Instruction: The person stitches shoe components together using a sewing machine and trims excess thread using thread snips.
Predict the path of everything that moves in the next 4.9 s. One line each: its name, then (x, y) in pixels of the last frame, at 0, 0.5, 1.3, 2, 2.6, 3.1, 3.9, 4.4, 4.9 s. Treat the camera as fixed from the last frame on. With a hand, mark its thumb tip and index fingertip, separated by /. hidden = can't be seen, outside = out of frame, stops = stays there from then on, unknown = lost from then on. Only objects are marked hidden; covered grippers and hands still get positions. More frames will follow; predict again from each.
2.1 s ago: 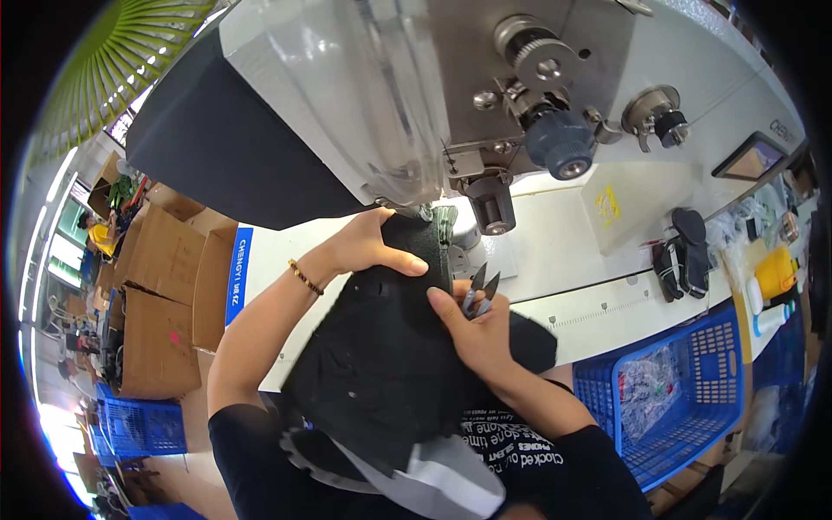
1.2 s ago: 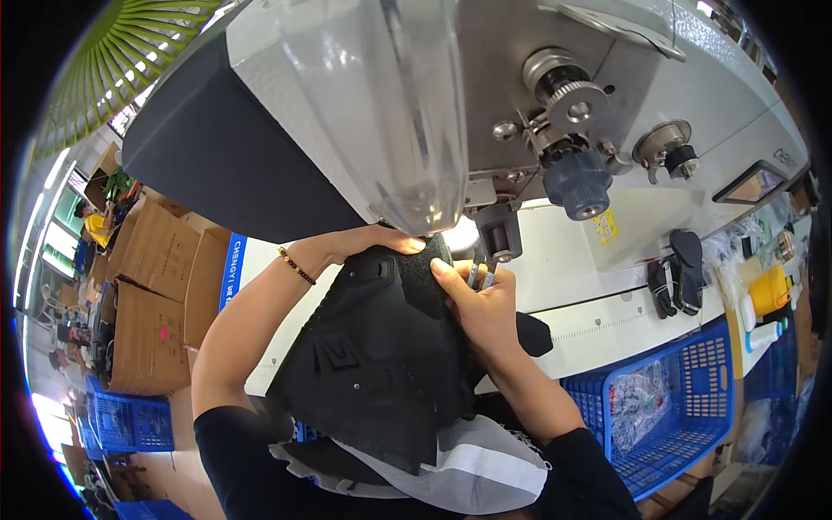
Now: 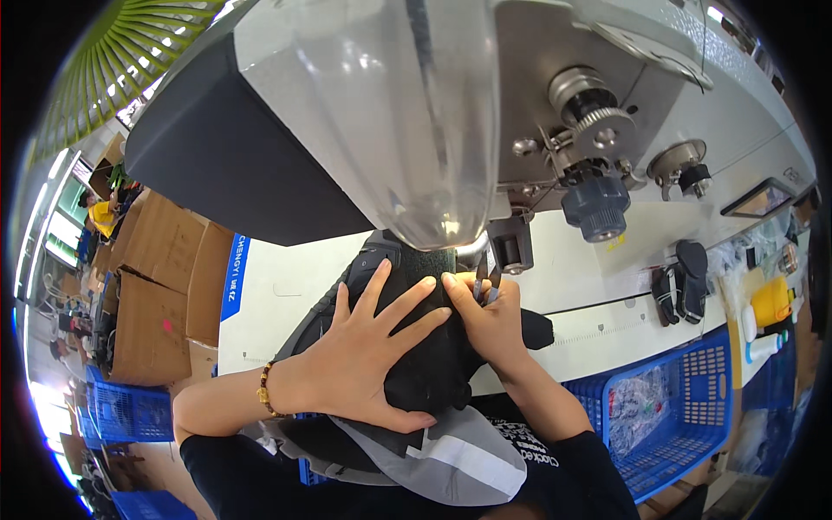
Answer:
black boot upper with grey lining: (397, 357) (406, 352) (430, 359) (455, 361) (455, 360) (466, 360) (462, 358) (439, 335) (435, 330)
thread snips: (485, 286) (486, 280) (519, 275) hidden hidden hidden hidden hidden hidden
left hand: (418, 418)/(445, 315) (416, 397)/(444, 288) (437, 397)/(448, 298) (487, 386)/(463, 286) (486, 395)/(465, 289) (481, 392)/(461, 297) (483, 386)/(469, 282) (447, 273)/(431, 229) (437, 258)/(427, 235)
right hand: (451, 279)/(448, 295) (457, 283)/(459, 306) (486, 266)/(489, 262) (492, 255)/(484, 235) (495, 267)/(492, 258) (480, 268)/(467, 243) (491, 278)/(498, 284) (482, 272)/(502, 271) (773, 237)/(768, 222)

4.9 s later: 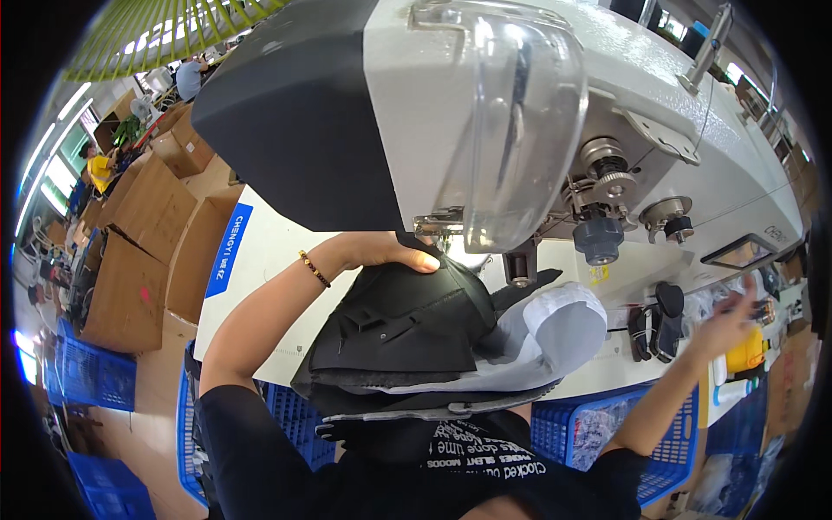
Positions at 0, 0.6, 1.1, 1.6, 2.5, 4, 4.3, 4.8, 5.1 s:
black boot upper with grey lining: (426, 335) (419, 344) (417, 356) (411, 363) (417, 327) (428, 363) (422, 367) (427, 369) (430, 369)
left hand: (440, 268)/(430, 245) (441, 264)/(432, 255) (434, 276)/(438, 266) (430, 278)/(429, 278) (413, 299)/(404, 245) (452, 383)/(469, 308) (449, 390)/(466, 313) (457, 389)/(464, 312) (465, 393)/(463, 315)
right hand: (753, 291)/(750, 277) (807, 243)/(798, 248) (801, 246)/(791, 258) (790, 280)/(789, 287) (484, 294)/(486, 291) (485, 292)/(495, 284) (488, 284)/(498, 271) (481, 278)/(493, 277) (465, 274)/(466, 268)

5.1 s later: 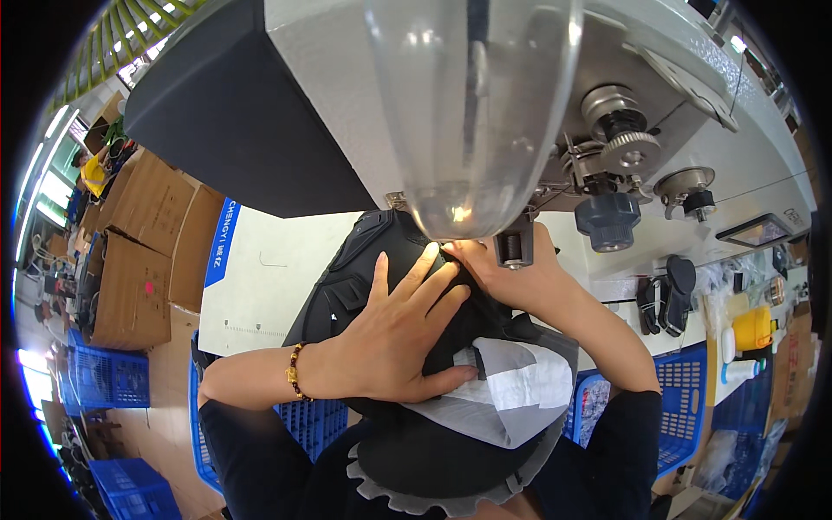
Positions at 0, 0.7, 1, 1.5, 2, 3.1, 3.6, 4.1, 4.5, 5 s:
black boot upper with grey lining: (426, 351) (424, 352) (431, 354) (461, 347) (485, 337) (411, 337) (407, 351) (390, 330) (360, 330) (254, 279)
thread snips: hidden hidden hidden hidden hidden hidden hidden (448, 258) (382, 320) (480, 315)
left hand: (463, 375)/(458, 292) (457, 376)/(458, 291) (461, 375)/(460, 291) (483, 377)/(481, 283) (529, 360)/(495, 266) (419, 347)/(453, 266) (415, 336)/(458, 262) (332, 359)/(356, 306) (306, 338)/(323, 302) (280, 344)/(269, 334)
right hand: (459, 248)/(460, 242) (472, 256)/(473, 263) (479, 248)/(481, 251) (487, 240)/(499, 246) (499, 236)/(502, 236) (486, 236)/(496, 237) (475, 239)/(494, 242) (442, 259)/(460, 253) (390, 327)/(386, 308) (450, 310)/(436, 297)

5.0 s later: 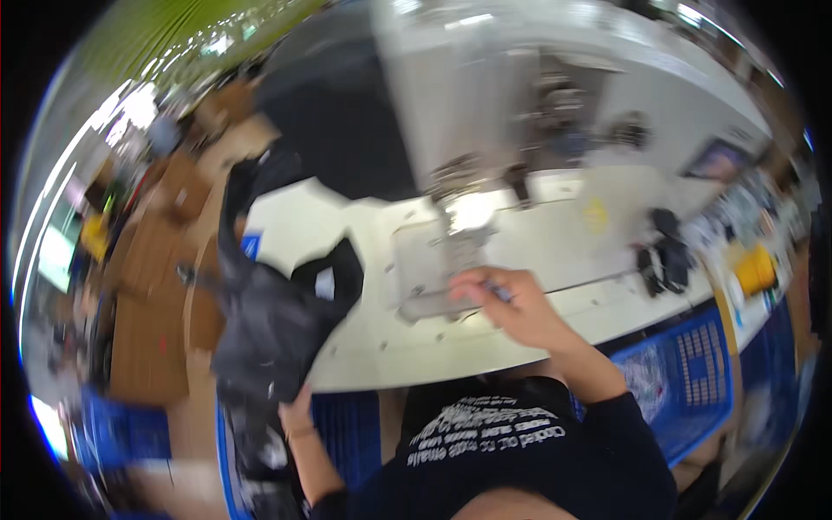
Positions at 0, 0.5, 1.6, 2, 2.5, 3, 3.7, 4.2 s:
black boot upper with grey lining: (276, 318) (284, 305) (261, 276) (261, 298) (307, 299) (304, 309) (269, 293) (323, 103)
thread snips: (497, 290) (458, 296) (444, 306) (443, 310) (434, 331) (350, 275) (417, 301) (518, 316)
left hand: (307, 379)/(294, 372) (296, 368)/(295, 348) (290, 347)/(320, 312) (327, 346)/(354, 321) (329, 365)/(359, 345) (323, 382)/(362, 365) (274, 387)/(281, 365) (348, 181)/(346, 166)
right hand: (471, 289)/(457, 283) (441, 302)/(433, 298) (427, 315)/(423, 311) (426, 318)/(423, 315) (405, 327)/(379, 263) (338, 326)/(310, 278) (389, 312)/(368, 256) (502, 323)/(498, 308)

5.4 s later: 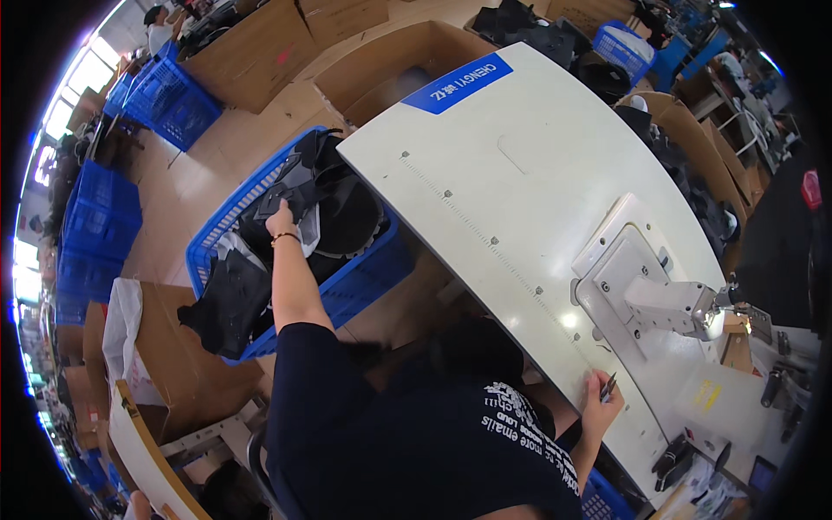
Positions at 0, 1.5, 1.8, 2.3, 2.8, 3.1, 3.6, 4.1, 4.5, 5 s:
thread snips: (607, 387) (590, 340) (602, 338) (588, 251) (604, 260) (654, 257) (706, 382) (671, 371) (600, 349) (604, 341)
black boot upper with grey lining: (312, 201) (567, 242) (563, 237) (544, 216) (492, 243) (570, 302) (677, 400) (656, 375) (629, 389) (608, 363)
left hand: (287, 196)/(280, 207) (515, 260)/(527, 260) (513, 264)/(526, 256) (500, 299)/(521, 284) (311, 84)/(324, 69) (554, 128)/(560, 81) (687, 300)/(726, 197) (703, 330)/(716, 262) (669, 345)/(683, 276) (631, 313)/(634, 222)
right hand: (596, 377)/(596, 375) (578, 329)/(589, 315) (590, 323)/(606, 302) (586, 256)/(594, 239) (579, 244)/(594, 237) (626, 251)/(630, 240) (678, 393)/(690, 354) (668, 384)/(671, 362) (589, 358)/(594, 351) (591, 344)/(587, 332)

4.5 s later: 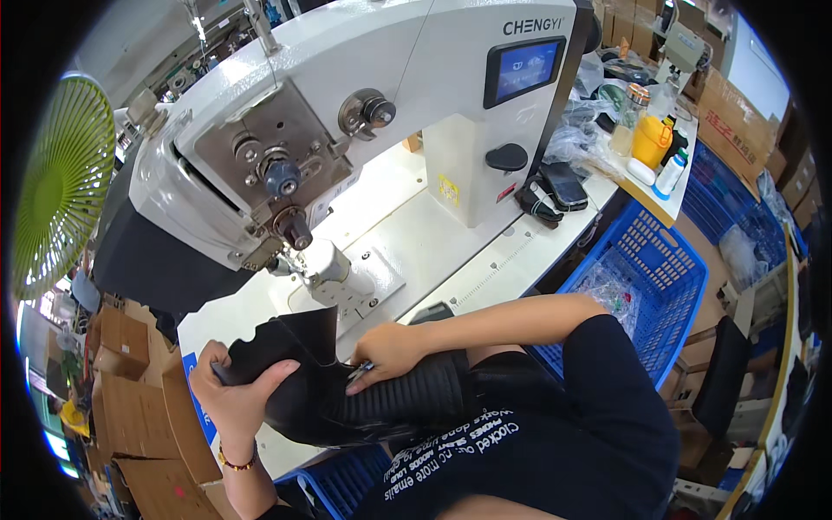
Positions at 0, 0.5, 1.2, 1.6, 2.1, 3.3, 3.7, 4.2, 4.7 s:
thread snips: (360, 372) (356, 363) (355, 347) (355, 342) (366, 340) (358, 361) (361, 293) hidden hidden
black boot upper with grey lining: (345, 390) (334, 403) (324, 399) (319, 400) (323, 400) (325, 395) (326, 356) stops
left hand: (293, 363)/(229, 371) (278, 394)/(222, 385) (271, 382)/(220, 389) (269, 369)/(221, 382) (249, 366)/(218, 371) (276, 321)/(260, 342) (261, 270)/(260, 257) (253, 283)/(249, 269) (255, 286)/(249, 270)
right hand: (357, 392)/(371, 369) (349, 385)/(350, 378) (350, 386)/(349, 372) (347, 380)/(345, 367) (361, 388)/(367, 364) (347, 372)/(350, 354) (342, 310)/(339, 299) (345, 302)/(333, 295) (346, 305)/(329, 299)

